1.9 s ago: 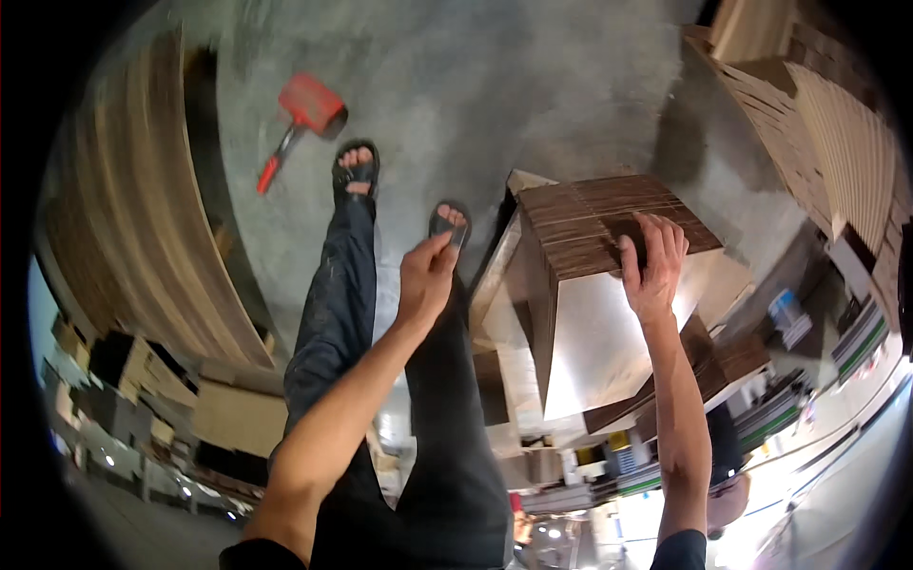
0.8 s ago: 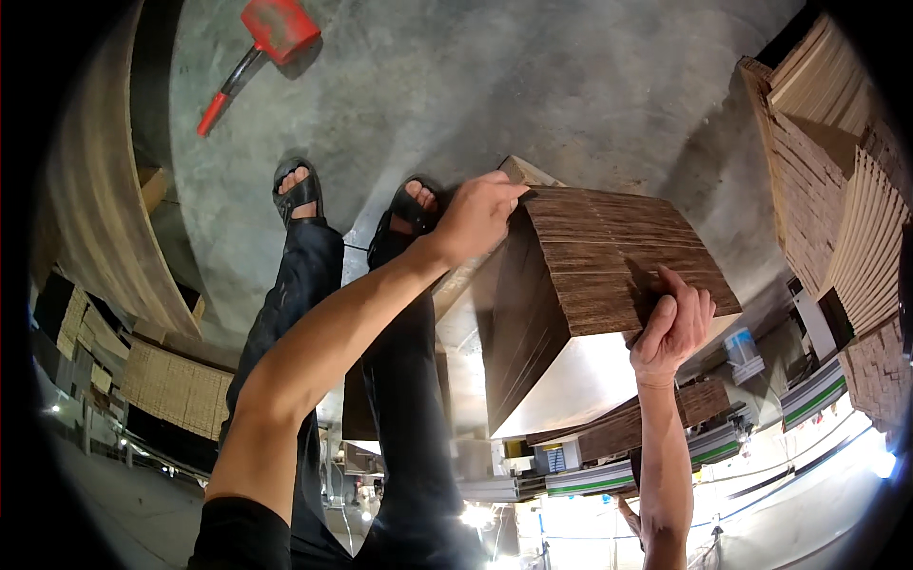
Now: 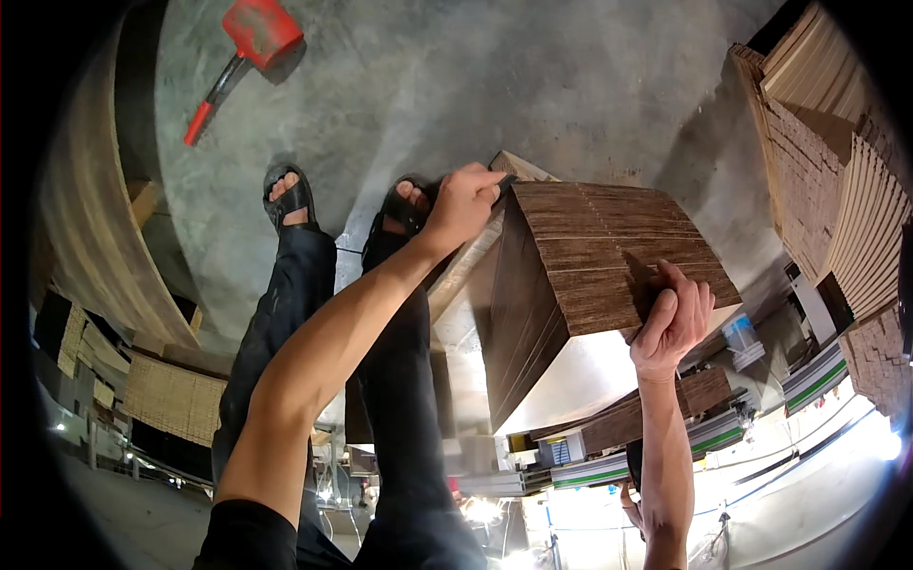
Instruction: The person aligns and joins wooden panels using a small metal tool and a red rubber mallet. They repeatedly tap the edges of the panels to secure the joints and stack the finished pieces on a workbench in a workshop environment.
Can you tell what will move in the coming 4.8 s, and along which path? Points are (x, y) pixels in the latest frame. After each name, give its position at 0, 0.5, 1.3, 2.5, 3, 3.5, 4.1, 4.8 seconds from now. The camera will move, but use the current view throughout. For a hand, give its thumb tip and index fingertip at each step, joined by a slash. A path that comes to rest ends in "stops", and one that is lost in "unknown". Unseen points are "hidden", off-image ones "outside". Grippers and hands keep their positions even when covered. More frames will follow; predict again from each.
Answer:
small metal blade: (508, 180) (501, 172) (566, 277) (585, 295) (550, 218) (530, 192) (497, 153) (593, 335)
left hand: (493, 185)/(500, 173) (491, 179)/(500, 165) (538, 279)/(556, 262) (564, 291)/(568, 282) (536, 219)/(537, 214) (524, 210)/(528, 204) (499, 159)/(501, 156) (572, 340)/(583, 328)

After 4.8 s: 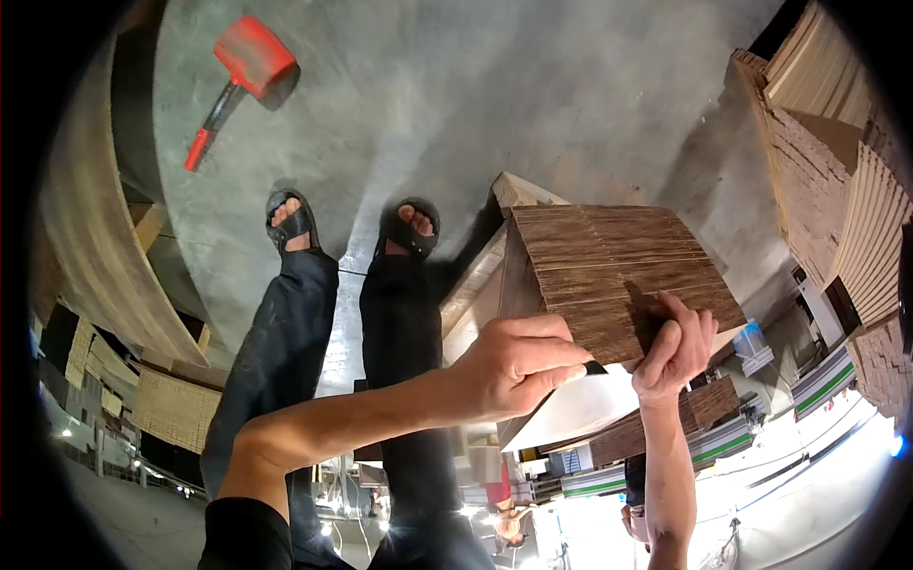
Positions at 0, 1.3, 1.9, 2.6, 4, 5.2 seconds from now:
small metal blade: (593, 368) (504, 182) (514, 200) (526, 214) (578, 340) (492, 183)
left hand: (573, 373)/(584, 361) (503, 192)/(500, 189) (509, 209)/(510, 197) (515, 220)/(517, 205) (559, 340)/(564, 328) (495, 195)/(494, 186)

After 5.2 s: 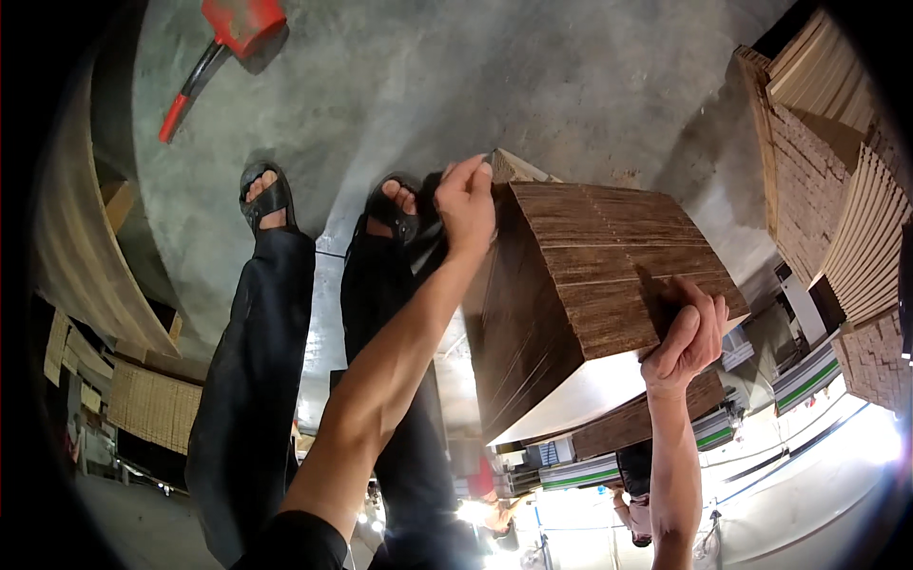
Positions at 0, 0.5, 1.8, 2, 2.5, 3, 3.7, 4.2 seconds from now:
small metal blade: (488, 158) (581, 339) (502, 187) (506, 171) (500, 171) (533, 187) (498, 171) (553, 239)
left hand: (492, 171)/(490, 161) (573, 342)/(584, 323) (493, 186)/(499, 177) (497, 170)/(503, 164) (494, 172)/(501, 166) (518, 186)/(527, 179) (496, 177)/(500, 165) (541, 247)/(552, 230)

